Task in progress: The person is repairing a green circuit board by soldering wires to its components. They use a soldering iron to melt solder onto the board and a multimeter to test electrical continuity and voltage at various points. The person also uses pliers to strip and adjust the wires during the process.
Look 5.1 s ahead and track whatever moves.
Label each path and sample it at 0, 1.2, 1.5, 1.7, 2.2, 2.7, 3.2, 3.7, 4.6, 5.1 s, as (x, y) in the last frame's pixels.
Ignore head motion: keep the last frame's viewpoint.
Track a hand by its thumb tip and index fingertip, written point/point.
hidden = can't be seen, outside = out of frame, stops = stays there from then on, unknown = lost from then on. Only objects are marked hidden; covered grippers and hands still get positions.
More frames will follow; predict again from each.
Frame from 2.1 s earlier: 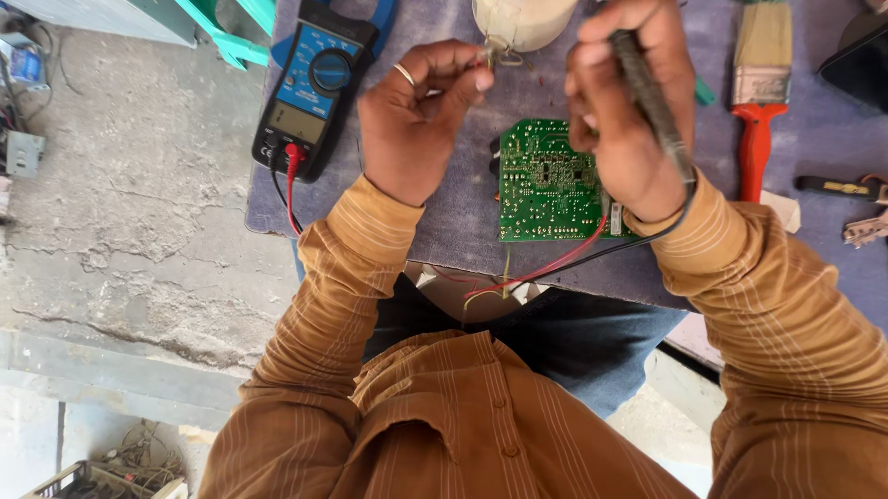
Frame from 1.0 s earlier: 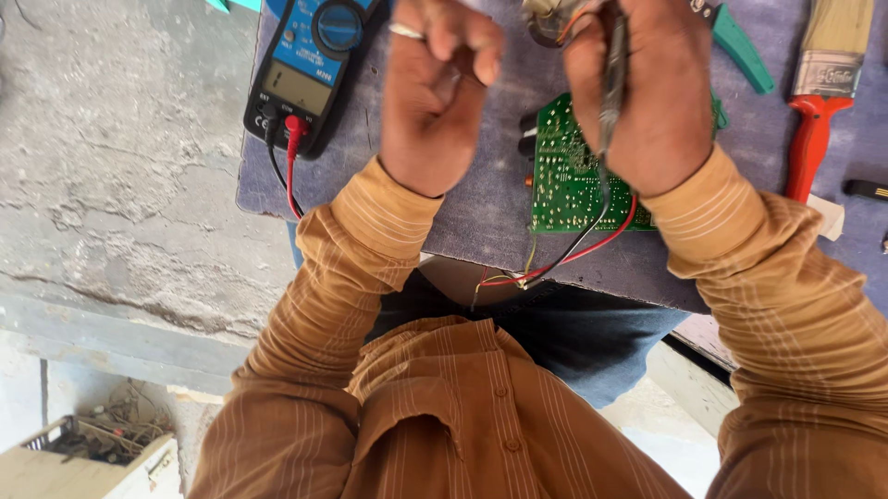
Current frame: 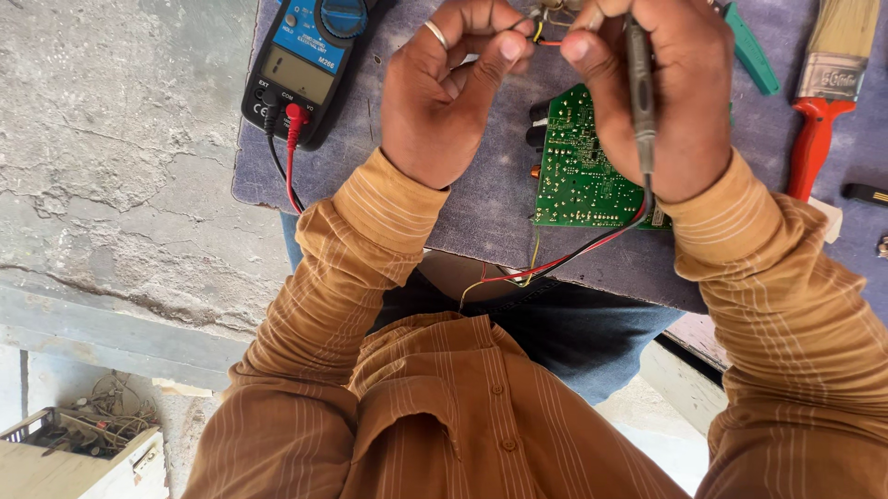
black multimeter probe: (641, 90) outside (733, 84) (757, 9) outside outside outside outside outside outside
bundle of thin coloured motor wires: (542, 36) outside (627, 30) outside outside outside outside outside outside outside
left hand: (514, 42)/(517, 28) outside (634, 15)/outside outside outside outside outside outside outside unknown
right hand: (571, 32)/(593, 49) outside (693, 7)/(708, 16) outside outside outside outside outside outside outside

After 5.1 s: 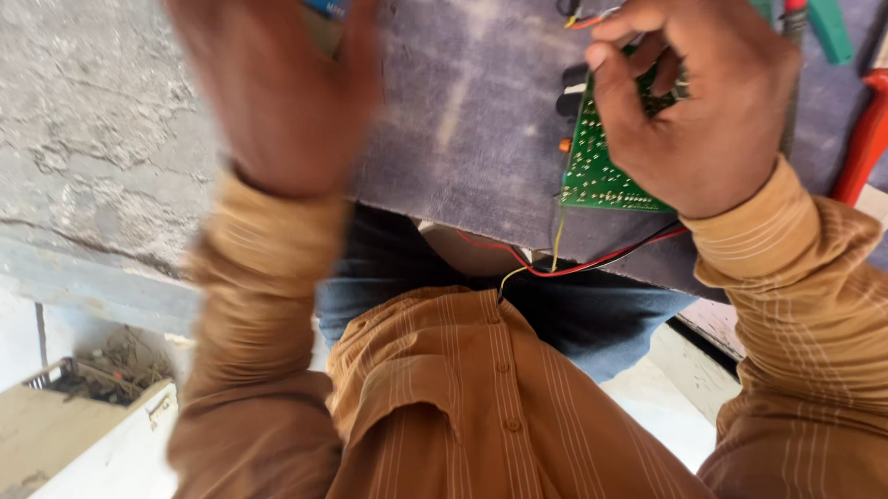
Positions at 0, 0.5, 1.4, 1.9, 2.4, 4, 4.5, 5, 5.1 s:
bundle of thin coloured motor wires: (580, 21) (590, 25) (590, 25) (590, 25) (590, 25) (619, 28) (613, 29) (620, 24) (618, 23)
right hand: (624, 56)/(618, 46) (631, 70)/(638, 73) (674, 45)/(688, 41) (658, 55)/(670, 48) (680, 47)/(698, 42) (695, 53)/(721, 47) (642, 63)/(659, 59) (709, 35)/(734, 33) (672, 58)/(694, 57)

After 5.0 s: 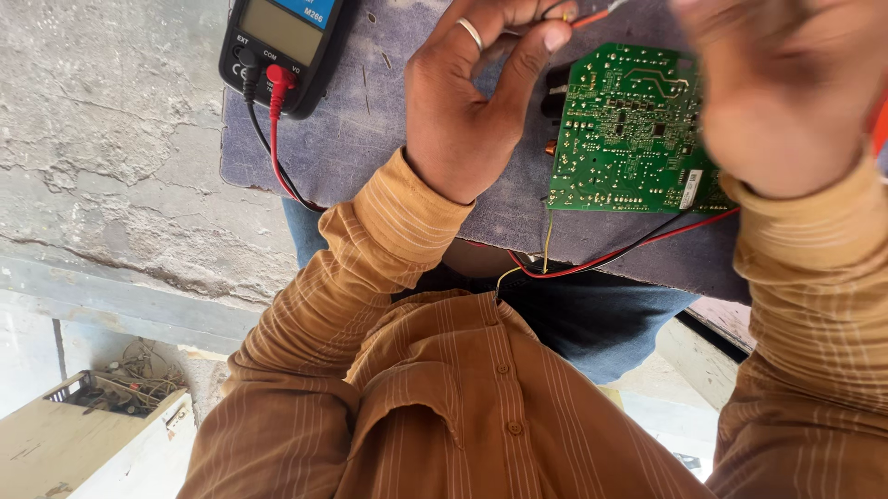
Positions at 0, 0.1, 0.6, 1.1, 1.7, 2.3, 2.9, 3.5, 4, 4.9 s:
bundle of thin coloured motor wires: (586, 18) (585, 16) (549, 21) (558, 15) (564, 25) (567, 33) (566, 32) (558, 39) (558, 33) (582, 35)
left hand: (560, 33)/(559, 21) (564, 32)/(561, 22) (521, 13)/(531, 10) (534, 25)/(543, 12) (548, 34)/(551, 17) (529, 12)/outside (533, 25)/(549, 10) (545, 23)/(547, 13) (543, 36)/(545, 25) (568, 45)/(585, 19)
right hand: (668, 31)/(692, 28) (633, 55)/(653, 54) (575, 64)/(593, 68) (583, 46)/(600, 50) (678, 12)/(684, 13) (600, 40)/(601, 42) (606, 41)/(599, 38) (582, 37)/(590, 40) (585, 33)/(589, 29) (631, 38)/(617, 52)

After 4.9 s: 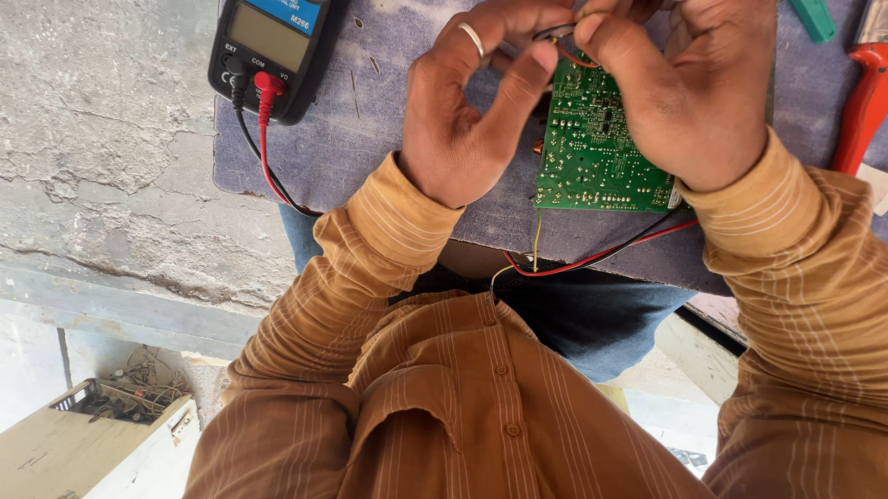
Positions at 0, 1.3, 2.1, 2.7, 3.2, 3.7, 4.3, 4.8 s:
bundle of thin coloured motor wires: (562, 37) (578, 39) (572, 40) (566, 54) (583, 34) (574, 16) (577, 36) (578, 51)
left hand: (545, 47)/(562, 21) (573, 42)/(568, 20) (561, 41)/(552, 40) (554, 56)/(557, 38) unknown
right hand: (611, 39)/(597, 53) (631, 32)/(620, 51) (649, 31)/(669, 55) (638, 39)/(644, 45) (645, 28)/(642, 17) (676, 30)/(660, 8) (655, 57)/(615, 34) (645, 34)/(615, 19)

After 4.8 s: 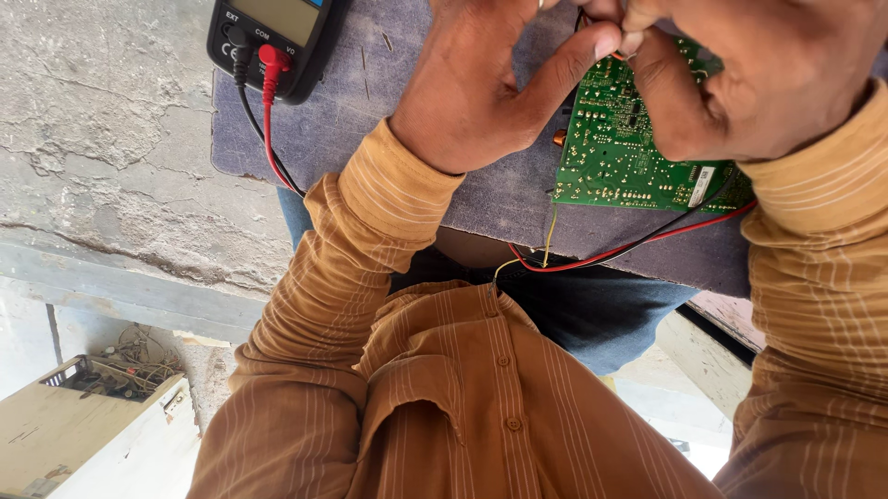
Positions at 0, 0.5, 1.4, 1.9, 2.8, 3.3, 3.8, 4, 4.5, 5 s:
bundle of thin coloured motor wires: (617, 44) (609, 22) (601, 53) (607, 42) (607, 29) (607, 22) (601, 37) (615, 20) (617, 5) (603, 8)
left hand: (608, 40)/(592, 0) (589, 32)/outside (585, 43)/(594, 21) (599, 33)/(587, 12) unknown
right hand: (688, 28)/(658, 11) (659, 38)/(658, 25) (649, 40)/(637, 48) (653, 40)/(636, 43) (640, 62)/(621, 54) (673, 24)/(640, 23) outside/(657, 9) (654, 14)/(648, 22) (637, 20)/(649, 3) outside

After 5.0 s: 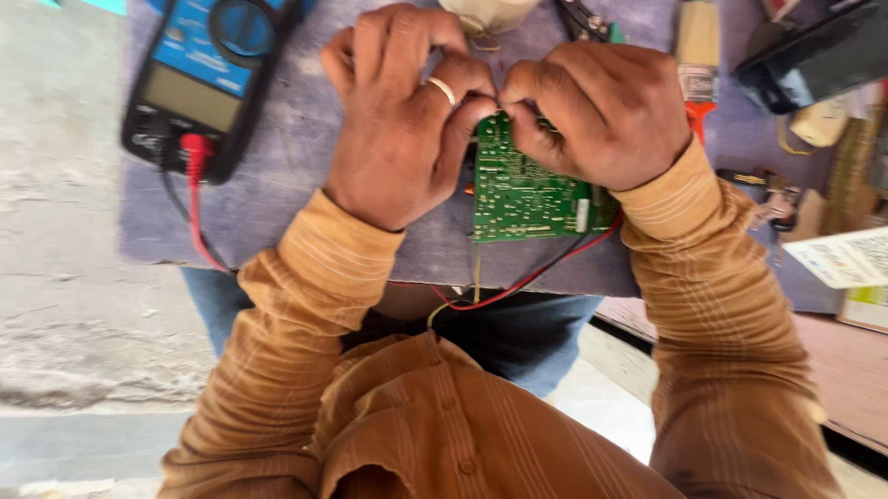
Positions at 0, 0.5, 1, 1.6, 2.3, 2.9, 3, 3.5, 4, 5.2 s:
bundle of thin coloured motor wires: (498, 105) (496, 98) (493, 91) (487, 87) (492, 94) (491, 83) (490, 81) (490, 89) (488, 86) (488, 80)
left hand: (488, 103)/(482, 93) (477, 110)/(472, 97) (474, 104)/(473, 96) (474, 99)/(472, 86) (476, 104)/(473, 97) (480, 91)/(480, 75) (478, 96)/(481, 80) (483, 98)/(479, 85) (477, 93)/(472, 84) (482, 86)/(471, 76)
right hand: (520, 91)/(531, 93) (506, 112)/(501, 104) (506, 96)/(518, 85) (507, 74)/(520, 74) (517, 85)/(525, 85) (515, 90)/(524, 85) (512, 88)/(524, 86) (511, 97)/(520, 98) (507, 96)/(521, 95) (503, 85)/(508, 82)

